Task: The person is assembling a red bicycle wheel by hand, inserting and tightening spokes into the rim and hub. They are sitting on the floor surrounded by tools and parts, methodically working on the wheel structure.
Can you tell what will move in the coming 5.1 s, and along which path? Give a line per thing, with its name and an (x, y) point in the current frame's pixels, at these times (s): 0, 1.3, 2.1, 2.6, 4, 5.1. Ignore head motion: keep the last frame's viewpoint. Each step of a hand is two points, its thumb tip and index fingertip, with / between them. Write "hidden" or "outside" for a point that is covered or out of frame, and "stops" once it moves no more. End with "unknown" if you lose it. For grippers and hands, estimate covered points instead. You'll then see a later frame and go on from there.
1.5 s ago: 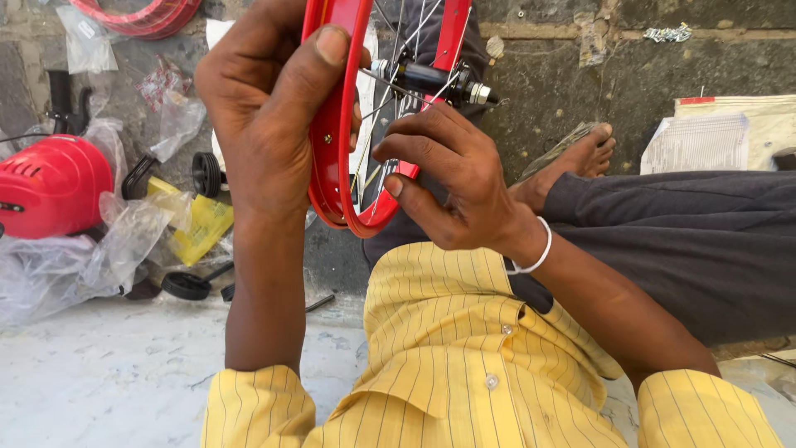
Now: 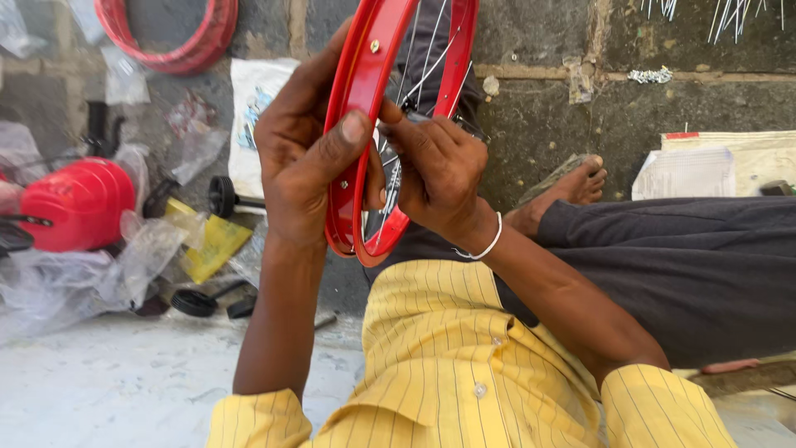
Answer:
red bicycle wheel: (400, 106) (352, 107) (369, 124) (371, 124) (398, 107) (392, 106)
thin metal spoke: hidden (339, 133) (340, 177) (354, 172) (365, 138) hidden
left hand: (358, 127)/(350, 49) (266, 107)/(289, 87) (265, 169)/(287, 140) (291, 149)/(305, 117) (329, 105)/(325, 56) (346, 114)/(352, 39)
right hand: (405, 141)/(389, 111) (519, 57)/(509, 66) (447, 100)/(446, 84) (460, 49)/(460, 39) (378, 161)/(387, 165) (390, 155)/(388, 134)

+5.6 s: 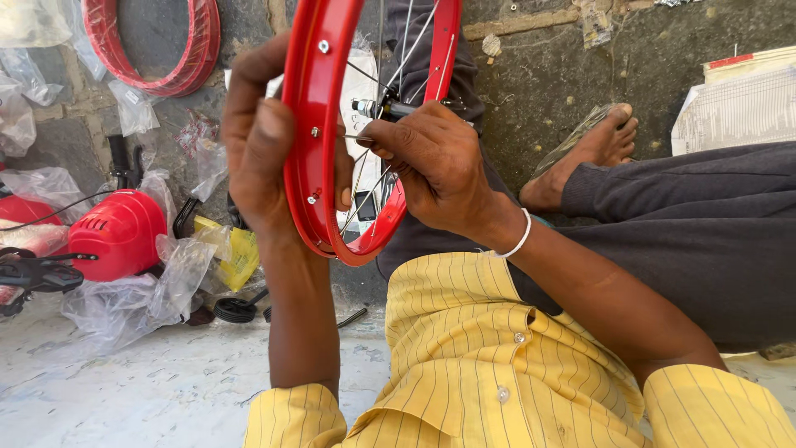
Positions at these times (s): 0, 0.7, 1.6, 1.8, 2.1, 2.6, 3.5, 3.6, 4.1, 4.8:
red bicycle wheel: (373, 106) (369, 111) (369, 110) (367, 114) (363, 114) (369, 101) (352, 97) (352, 94) (367, 79) (367, 12)
left hand: (270, 118)/(298, 64) (303, 133)/(304, 67) (320, 129)/(322, 71) (318, 134)/(305, 54) (321, 139)/(305, 59) (392, 227)/(363, 174) (403, 198)/(366, 180) (397, 192)/(365, 185) (410, 179)/(393, 137) (407, 133)/(367, 85)
right hand: (389, 147)/(364, 127) (387, 153)/(363, 128) (391, 153)/(368, 124) (388, 151)/(364, 124) (383, 148)/(364, 121) (378, 117)/(376, 84) (365, 168)/(374, 131) (378, 158)/(387, 124) (375, 126)/(386, 96) (668, 20)/(690, 4)

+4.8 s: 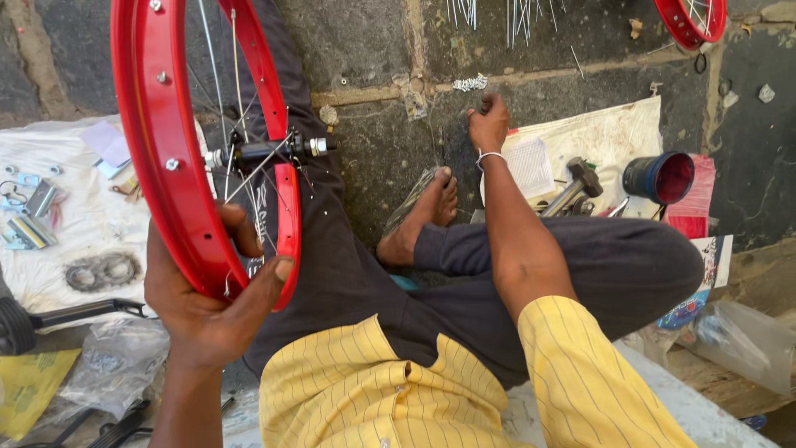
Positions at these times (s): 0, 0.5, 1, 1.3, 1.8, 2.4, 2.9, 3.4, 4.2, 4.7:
red bicycle wheel: (218, 137) (229, 112) (237, 169) (241, 157) (271, 160) (287, 199) (287, 185) (281, 184) (301, 198) (302, 193)
small silver spoke nipple: hidden hidden hidden hidden hidden (301, 282) (310, 258) (298, 258) (303, 279) hidden
left hand: (281, 256)/(227, 215) (309, 245)/(264, 201) (309, 261)/(270, 214) (312, 255)/(274, 204) (346, 250)/(313, 199) (374, 268)/(334, 209) (381, 256)/(345, 212) (367, 253)/(337, 206) (360, 289)/(330, 236) (354, 284)/(317, 226)
right hand: (471, 105)/(483, 95) (468, 103)/(475, 90) (462, 112)/(465, 102) (464, 106)/(468, 104) (447, 76)/(438, 63) (333, 266)/(268, 263) (328, 252)/(308, 254) (317, 278)/(303, 252) (318, 296)/(319, 275) (312, 291)/(321, 283)

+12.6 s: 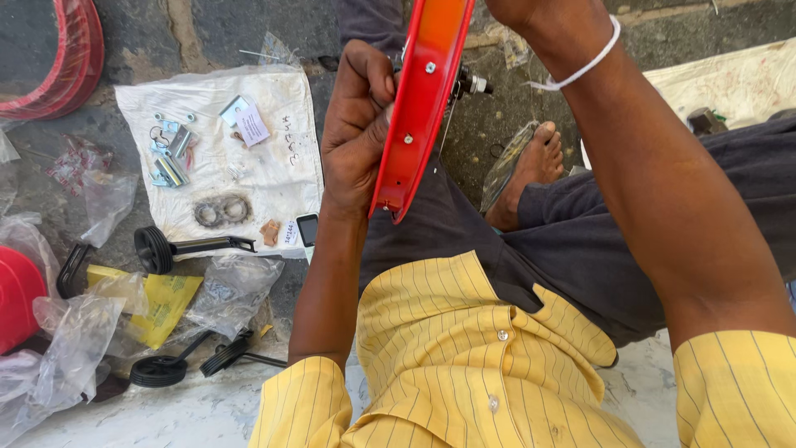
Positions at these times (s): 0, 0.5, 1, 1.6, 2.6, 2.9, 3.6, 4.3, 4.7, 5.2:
red bicycle wheel: (423, 75) (415, 69) (360, 32) (370, 26) (391, 12) (378, 33) outside outside (388, 15) (386, 45)
thin metal spoke: (445, 131) (445, 132) (424, 112) (447, 96) (416, 66) (382, 49) hidden hidden hidden hidden
small silver spoke nipple: hidden hidden hidden hidden hidden hidden hidden hidden outside (392, 90)
left hand: (395, 105)/(379, 59) (386, 103)/(370, 65) (401, 135)/(351, 102) (399, 128)/(347, 58) (430, 99)/(376, 34) (421, 100)/(364, 11) (383, 118)/(349, 72) (424, 120)/(388, 57) (450, 146)/(416, 70) (454, 169)/(424, 79)

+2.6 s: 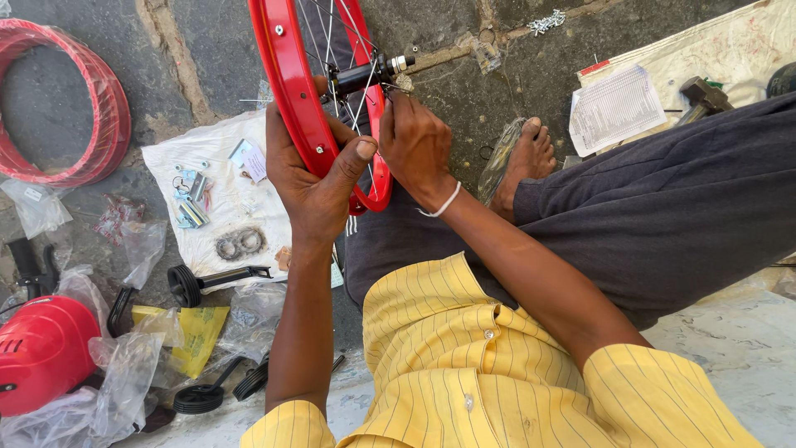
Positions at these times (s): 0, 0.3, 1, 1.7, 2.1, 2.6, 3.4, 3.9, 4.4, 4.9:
red bicycle wheel: (326, 75) (314, 96) (284, 74) (293, 58) (321, 79) (323, 104) (324, 127) (346, 125) (345, 117) (359, 122)
thin metal spoke: (379, 106) (332, 103) hidden hidden hidden hidden (313, 165) (302, 155) (307, 158) (315, 169)
small silver spoke nipple: hidden hidden hidden hidden (359, 51) (315, 148) hidden hidden hidden hidden
left hand: (373, 141)/(319, 93) (360, 146)/(302, 79) (332, 166)/(290, 133) (370, 161)/(328, 113) (395, 181)/(351, 121) (401, 201)/(359, 128) (252, 156)/(270, 152) (226, 129)/(265, 145) (249, 145)/(262, 143) (278, 166)/(283, 147)
right hand: (386, 102)/(391, 98) (374, 109)/(362, 99) (548, 8)/(557, 2) (528, 21)/(541, 20) (381, 33)/(367, 22) (343, 171)/(302, 136) (337, 163)/(337, 160) (349, 159)/(317, 144) (348, 162)/(327, 151) (314, 170)/(303, 170)

